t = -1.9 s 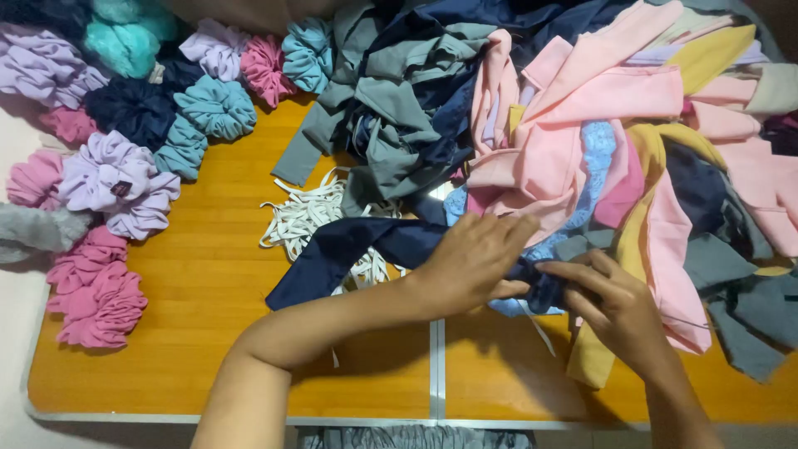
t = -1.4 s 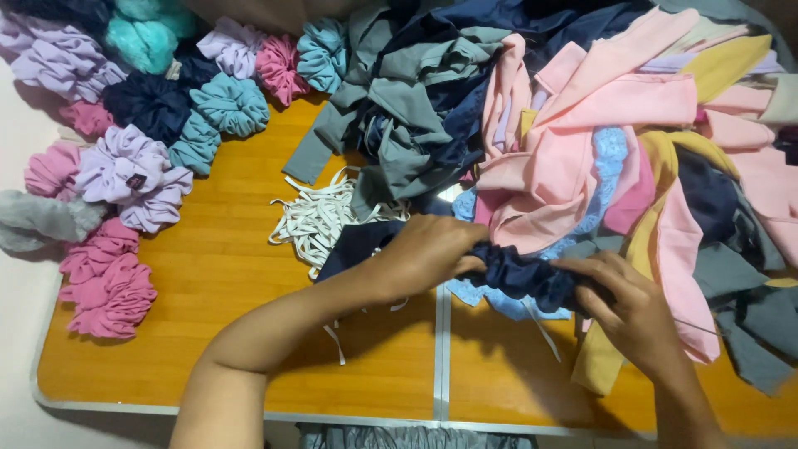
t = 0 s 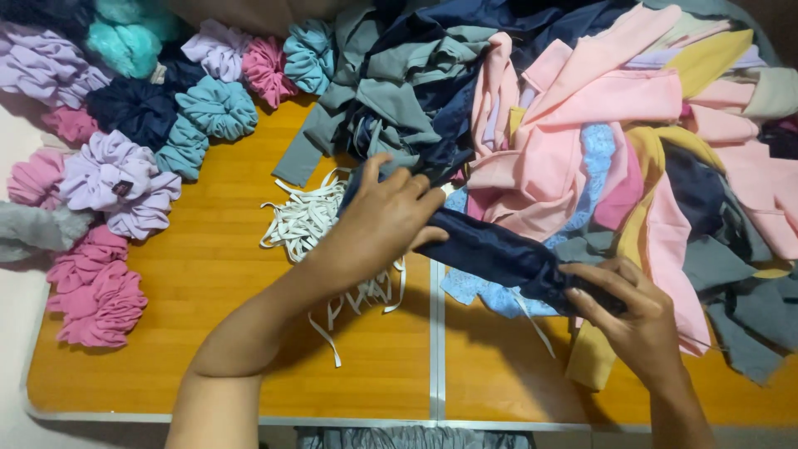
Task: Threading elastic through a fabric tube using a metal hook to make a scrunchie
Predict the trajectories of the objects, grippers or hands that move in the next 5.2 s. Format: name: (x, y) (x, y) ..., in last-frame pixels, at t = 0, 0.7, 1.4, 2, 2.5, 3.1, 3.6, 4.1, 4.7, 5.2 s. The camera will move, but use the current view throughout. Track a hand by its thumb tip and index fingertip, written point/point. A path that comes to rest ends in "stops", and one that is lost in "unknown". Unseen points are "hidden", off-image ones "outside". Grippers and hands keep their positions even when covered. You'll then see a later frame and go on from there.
navy satin fabric tube: (480, 247) (434, 240) (484, 240) (472, 245) (377, 211) (373, 194) (306, 174) (356, 196) (384, 205) (422, 239)
long thin metal hook: hidden hidden hidden hidden (555, 279) (531, 287) (542, 299) (576, 275) hidden hidden
left hand: (445, 236)/(432, 204) (519, 284)/(545, 251) (427, 201)/(415, 189) (415, 203)/(437, 220) (287, 162)/(304, 158) (337, 163)/(357, 173) (249, 142)/(271, 137) (320, 163)/(346, 167) (376, 195)/(374, 238) (383, 212)/(397, 217)
right hand: (571, 294)/(567, 267) (553, 287)/(549, 265) (553, 276)/(550, 252) (533, 282)/(534, 248) (574, 295)/(553, 281) (540, 298)/(527, 292) (558, 320)/(546, 309) (550, 269)/(538, 252) (454, 268)/(447, 228) (518, 287)/(515, 253)

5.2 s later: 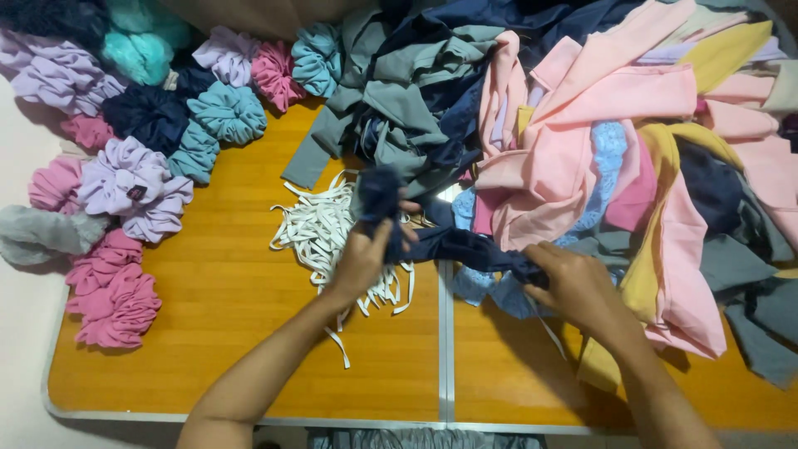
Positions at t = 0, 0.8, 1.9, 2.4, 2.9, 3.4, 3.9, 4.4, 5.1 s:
navy satin fabric tube: (430, 242) (416, 213) (305, 230) (289, 194) (286, 188) (288, 172) (320, 192) (319, 197) (349, 317)
left hand: (391, 216)/(405, 220) (415, 234)/(397, 161) (436, 233)/(440, 239) (476, 292)/(494, 234) (369, 234)/(374, 232) (353, 207)/(366, 204) (301, 205)/(327, 200) (456, 317)/(461, 296) (251, 178)/(224, 167)
right hand: (528, 290)/(524, 255) (527, 274)/(525, 236) (520, 247)/(518, 240) (516, 265)/(509, 242) (589, 279)/(598, 254) (517, 284)/(507, 261) (640, 305)/(640, 331) (497, 367)/(495, 270) (550, 290)/(537, 253)

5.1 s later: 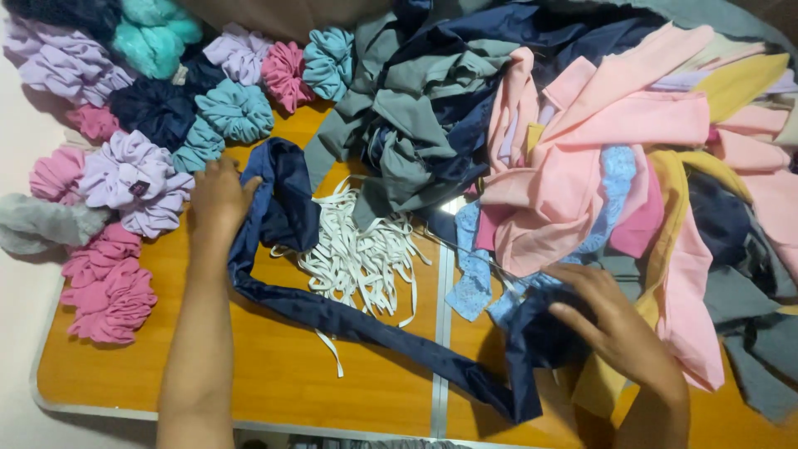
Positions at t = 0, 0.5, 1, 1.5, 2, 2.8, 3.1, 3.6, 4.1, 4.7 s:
navy satin fabric tube: (349, 324) (400, 348) (411, 354) (414, 358) (418, 357) (420, 359) (421, 360) (416, 360) stops
left hand: (259, 177)/(232, 164) (374, 215)/(393, 204) (456, 285)/(461, 263) (454, 311)/(467, 288) (475, 307)/(481, 291) (433, 265)/(455, 241) (417, 241)/(386, 222) (408, 222)/(394, 207) (474, 269)/(465, 254) (463, 255)/(462, 257)
right hand: (555, 311)/(544, 272) (507, 268)/(505, 233) (480, 273)/(473, 260) (478, 290)/(478, 283) (499, 282)/(505, 255) (508, 258)/(504, 248) (531, 259)/(526, 249) (540, 257)/(543, 257) (474, 271)/(468, 231) (476, 265)/(471, 230)

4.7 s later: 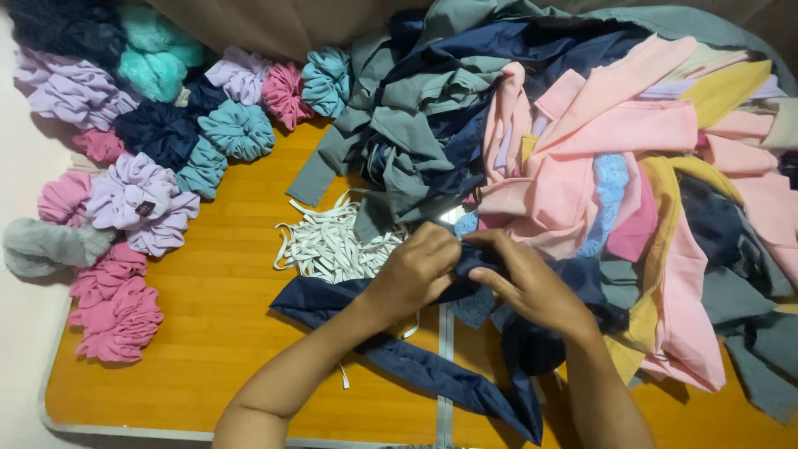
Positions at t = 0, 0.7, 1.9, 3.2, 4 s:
navy satin fabric tube: (411, 364) (411, 364) (419, 366) (488, 322) (450, 199)
left hand: (457, 261)/(456, 263) (458, 255)/(462, 263) (445, 245)/(445, 220) (450, 309)/(467, 305) (349, 85)/(364, 73)
right hand: (470, 270)/(464, 236) (488, 271)/(493, 263) (486, 265)/(482, 225) (572, 343)/(548, 311) (589, 314)/(581, 313)

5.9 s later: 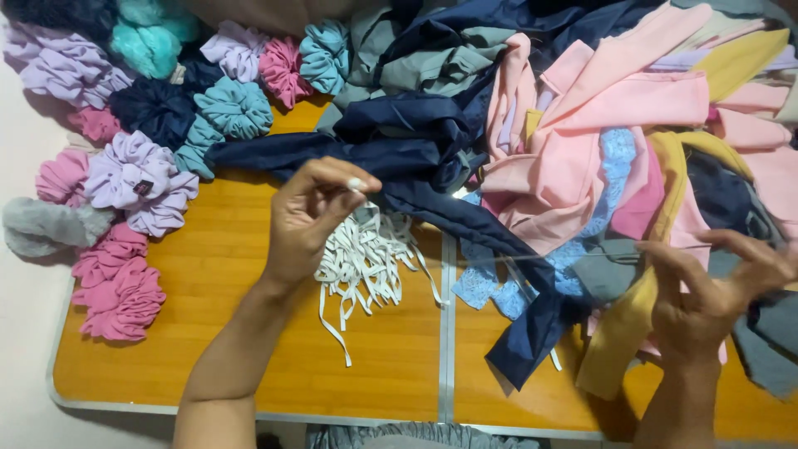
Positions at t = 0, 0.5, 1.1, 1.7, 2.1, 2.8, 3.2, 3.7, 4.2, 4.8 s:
long thin metal hook: (586, 252) (672, 319) (515, 293) (511, 302) (510, 304) (519, 300) hidden hidden hidden hidden
white elastic strip: (357, 186) (457, 222) (453, 233) (456, 236) (455, 240) (459, 237) (447, 225) (443, 219) (440, 214) (442, 207)
left hand: (364, 196)/(362, 192) (453, 234)/(450, 226) (450, 243)/(443, 235) (448, 241)/(450, 227) (447, 240)/(450, 229) (453, 242)/(453, 227) (442, 229)/(448, 214) (435, 216)/(429, 214) (436, 220)/(444, 205) (438, 202)/(440, 198)
right hand: (655, 248)/(653, 248) (748, 299)/(741, 266) (513, 302)/(507, 273) (508, 305)/(494, 283) (507, 302)/(493, 284) (482, 258)/(476, 233) (449, 228)/(448, 225) (449, 216)/(449, 219) (453, 215)/(453, 215) (457, 212)/(453, 211)

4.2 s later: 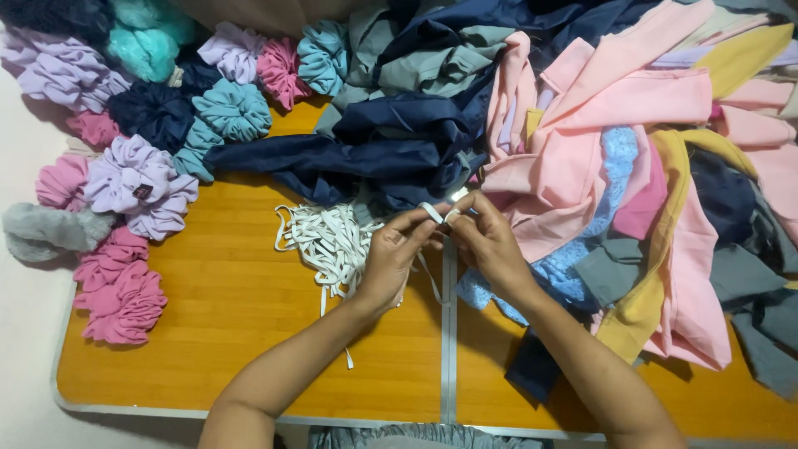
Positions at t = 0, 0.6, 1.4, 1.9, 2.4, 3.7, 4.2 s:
white elastic strip: (438, 215) (440, 208) (443, 219) (438, 228) (426, 242) (432, 235) (434, 234)
left hand: (433, 220)/(442, 205) (436, 202)/(438, 199) (436, 223)/(435, 215) (432, 234)/(433, 224) (428, 238)/(429, 230) (427, 226)/(427, 221) (427, 231)/(417, 217)
right hand: (451, 216)/(451, 216) (455, 213)/(451, 212) (439, 220)/(436, 218) (436, 225)/(436, 224) (431, 233)/(433, 227) (431, 241)/(434, 229) (440, 230)/(441, 233)

